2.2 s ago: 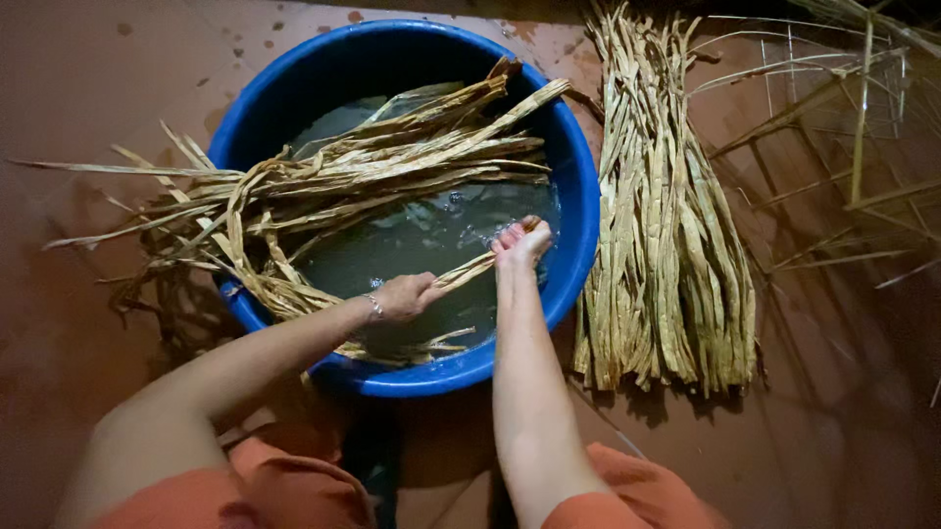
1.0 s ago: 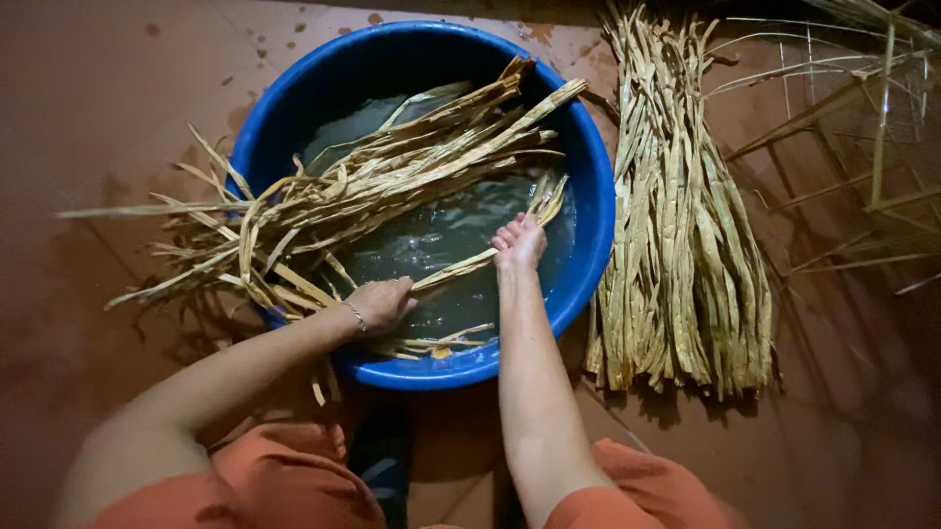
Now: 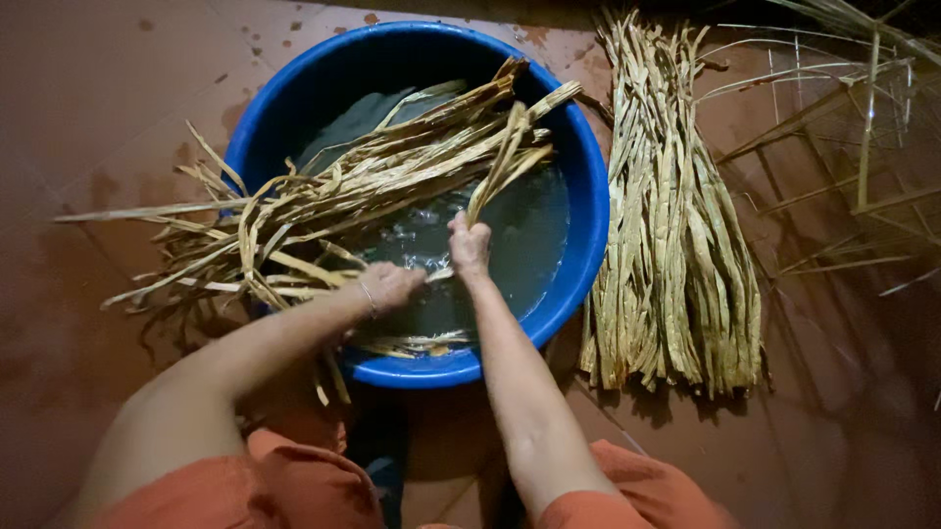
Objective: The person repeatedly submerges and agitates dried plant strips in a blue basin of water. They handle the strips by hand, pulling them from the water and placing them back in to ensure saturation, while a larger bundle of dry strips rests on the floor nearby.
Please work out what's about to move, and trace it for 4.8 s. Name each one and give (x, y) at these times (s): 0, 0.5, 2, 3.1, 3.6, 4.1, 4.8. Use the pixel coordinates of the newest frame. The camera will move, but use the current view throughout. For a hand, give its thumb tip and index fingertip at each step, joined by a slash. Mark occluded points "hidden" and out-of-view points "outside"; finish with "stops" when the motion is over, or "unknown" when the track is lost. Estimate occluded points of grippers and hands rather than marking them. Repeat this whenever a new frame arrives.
small bunch of dried plant strips: (441, 273) (444, 239) (440, 224) (439, 213) (489, 264) (464, 262) (466, 254)
loose tangled pile of plant strips: (346, 188) (348, 179) (340, 200) (323, 151) (327, 160) stops
left hand: (412, 288)/(417, 283) (353, 238)/(356, 235) (429, 245)/(426, 235) (337, 204)/(332, 208) (457, 224)/(469, 207) (387, 267)/(388, 267) (477, 260)/(446, 229)
right hand: (460, 213)/(452, 229) (519, 184)/(516, 193) (442, 230)/(448, 209) (486, 229)/(496, 218) (505, 203)/(504, 211) (519, 188)/(518, 207) (499, 202)/(489, 204)

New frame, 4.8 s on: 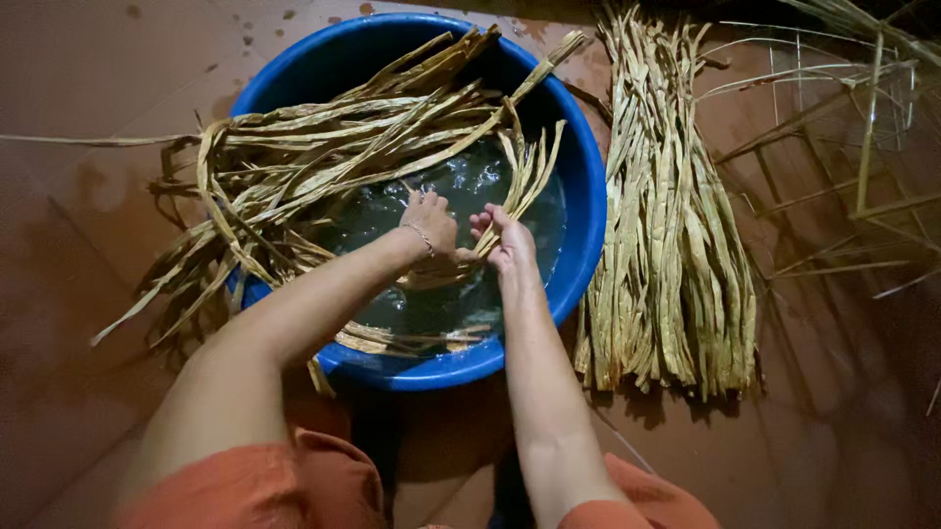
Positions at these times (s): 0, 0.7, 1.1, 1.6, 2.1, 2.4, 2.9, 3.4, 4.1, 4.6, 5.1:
small bunch of dried plant strips: (463, 257) (456, 278) (447, 267) (427, 271) (420, 240) (410, 267) (422, 288) (431, 291) (434, 276) stops
left hand: (473, 264)/(443, 232) (439, 288)/(425, 286) (399, 287)/(405, 278) (359, 299)/(344, 296) (322, 232)/(309, 245) (316, 278)/(290, 274) (434, 178)/(438, 160) (439, 260)/(437, 260) (472, 226)/(467, 232) (488, 240)/(481, 247) (481, 239)/(473, 237)
right hand: (498, 206)/(487, 207) (530, 203)/(522, 205) (533, 206)/(523, 206) (541, 192)/(528, 199) (553, 195)/(535, 211) (527, 192)/(510, 203) (529, 195)/(513, 206) (494, 199)/(490, 201) (485, 198)/(482, 196) (503, 194)/(494, 207) (486, 192)/(486, 202)

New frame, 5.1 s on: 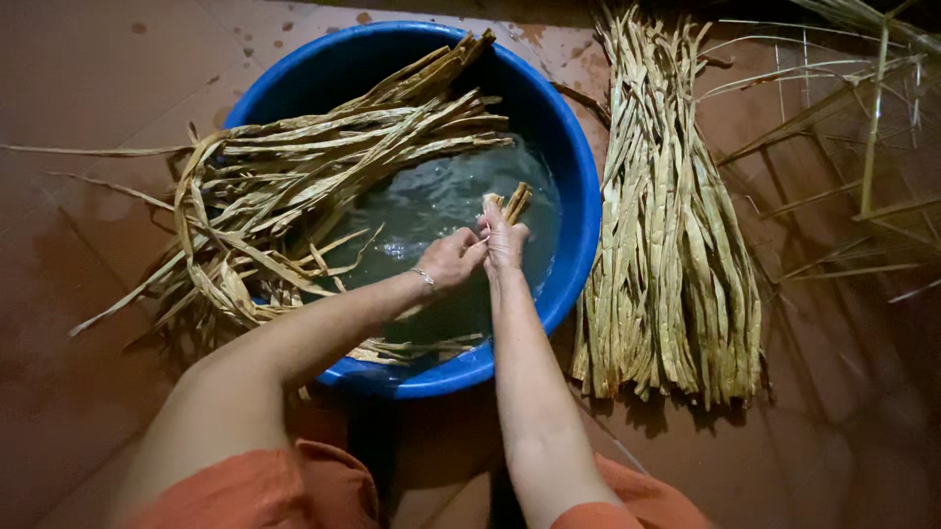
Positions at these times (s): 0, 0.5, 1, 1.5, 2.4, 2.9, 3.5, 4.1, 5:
small bunch of dried plant strips: (438, 291) (440, 291) (437, 296) (436, 286) (413, 289) (419, 302) (430, 292) (427, 299) (438, 289)
left hand: (483, 248)/(475, 246) (465, 247)/(460, 240) (467, 217)/(463, 218) (463, 247)/(454, 255) (377, 229)/(376, 226) (400, 160)/(401, 153) (437, 250)/(432, 250) (455, 221)/(449, 189) (493, 230)/(485, 241)
right hand: (488, 200)/(488, 210) (503, 202)/(496, 209) (476, 207)/(471, 203) (507, 200)/(498, 201) (491, 207)/(497, 207) (487, 211)/(490, 213) (493, 207)/(491, 207) (474, 211)/(488, 212) (503, 204)/(508, 215)

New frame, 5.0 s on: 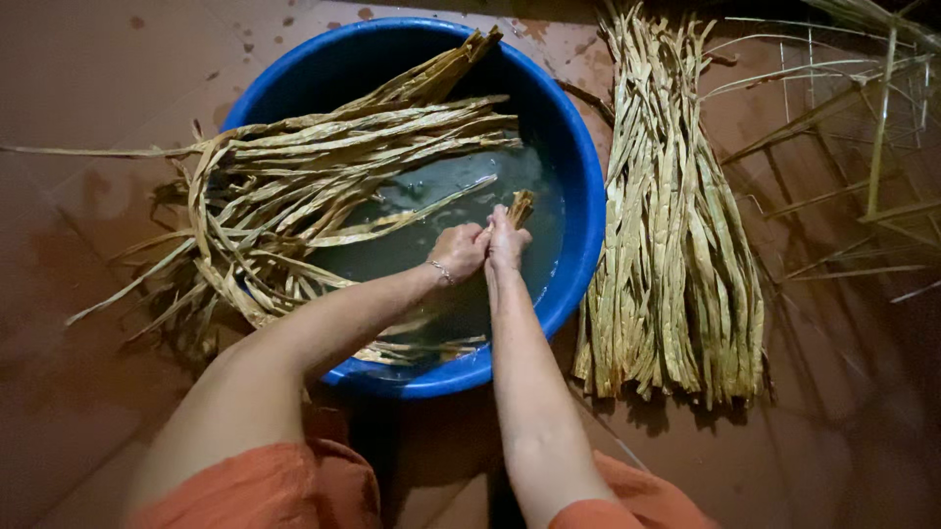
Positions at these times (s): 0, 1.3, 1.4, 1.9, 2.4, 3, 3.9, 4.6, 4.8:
small bunch of dried plant strips: (434, 291) (428, 273) (430, 274) (423, 288) (444, 295) (442, 295) (430, 268) (428, 291) (441, 289)
left hand: (490, 232)/(481, 243) (351, 273)/(345, 271) (353, 263)/(350, 261) (350, 292)/(344, 285) (479, 238)/(473, 226) (487, 233)/(484, 246) (342, 282)/(341, 285) (435, 214)/(427, 220) (469, 221)/(464, 227)
right hand: (500, 206)/(504, 216) (526, 203)/(527, 213) (517, 201)/(518, 210) (526, 202)/(512, 211) (494, 206)/(493, 211) (496, 210)/(499, 214) (534, 212)/(533, 219) (485, 206)/(485, 207) (483, 203)/(482, 207)

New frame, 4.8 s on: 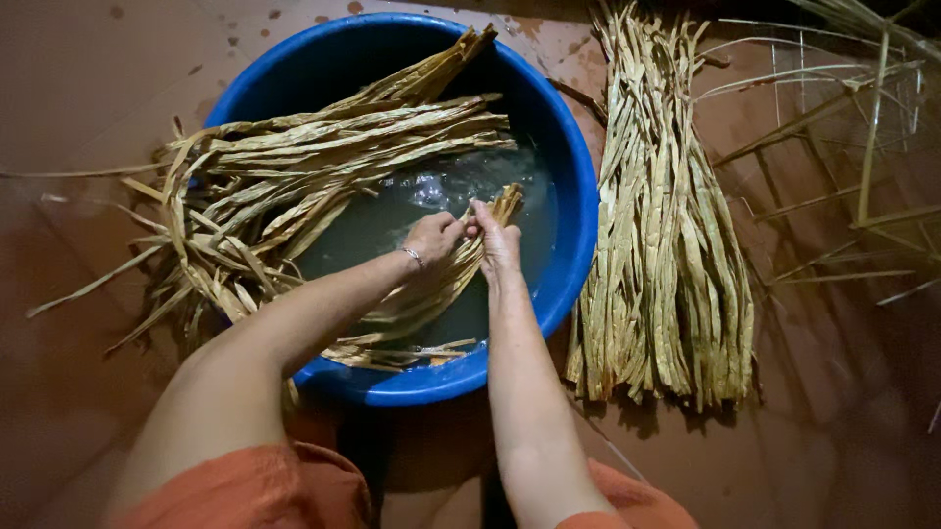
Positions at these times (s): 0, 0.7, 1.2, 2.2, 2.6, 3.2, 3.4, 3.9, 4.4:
small bunch of dried plant strips: (434, 291) (432, 286) (424, 275) (434, 252) (429, 277) (434, 272) (429, 284) (432, 299) (427, 295)
left hand: (463, 222)/(457, 228) (452, 233)/(447, 237) (400, 259)/(391, 261) (310, 168)/(313, 173) (316, 269)/(300, 254) (344, 328)/(325, 315) (339, 296)/(328, 287) (379, 166)/(381, 165) (423, 262)/(422, 258)
right hand: (477, 205)/(475, 208) (482, 204)/(478, 204) (502, 201)/(501, 210) (562, 178)/(552, 183) (564, 177)/(556, 183) (548, 189)/(555, 182) (521, 197)/(526, 189) (503, 218)/(508, 208) (477, 209)/(477, 215)

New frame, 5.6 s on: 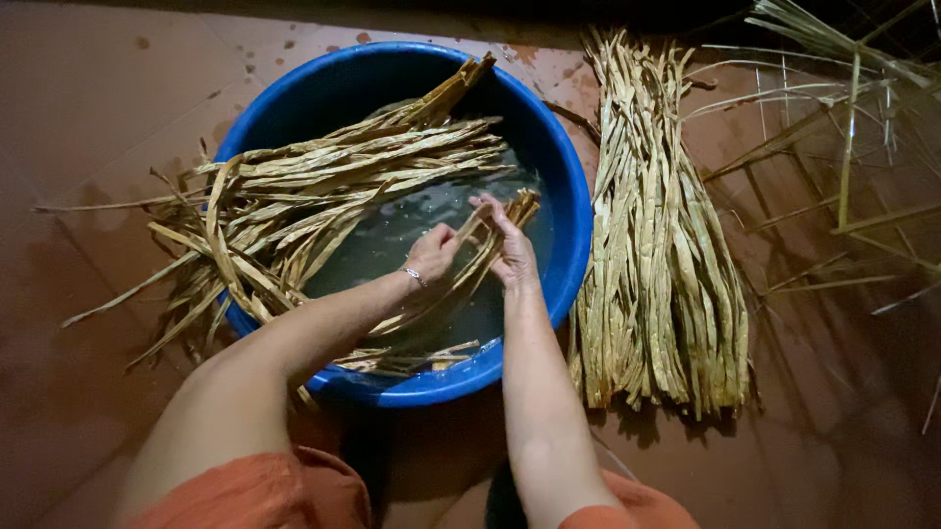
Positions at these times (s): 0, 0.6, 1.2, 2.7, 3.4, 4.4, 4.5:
small bunch of dried plant strips: (445, 291) (437, 287) (438, 294) (449, 301) (443, 283) (437, 274) (435, 265)
left hand: (461, 239)/(455, 240) (477, 258)/(471, 243) (487, 276)/(485, 266) (473, 295)/(461, 289) (472, 267)/(463, 267) (443, 283)/(434, 283) (446, 269)/(439, 266)
right hand: (502, 207)/(487, 197) (529, 196)/(547, 180) (509, 204)/(519, 191) (498, 230)/(497, 235) (486, 211)/(474, 217) (499, 206)/(494, 214) (478, 203)/(473, 207)

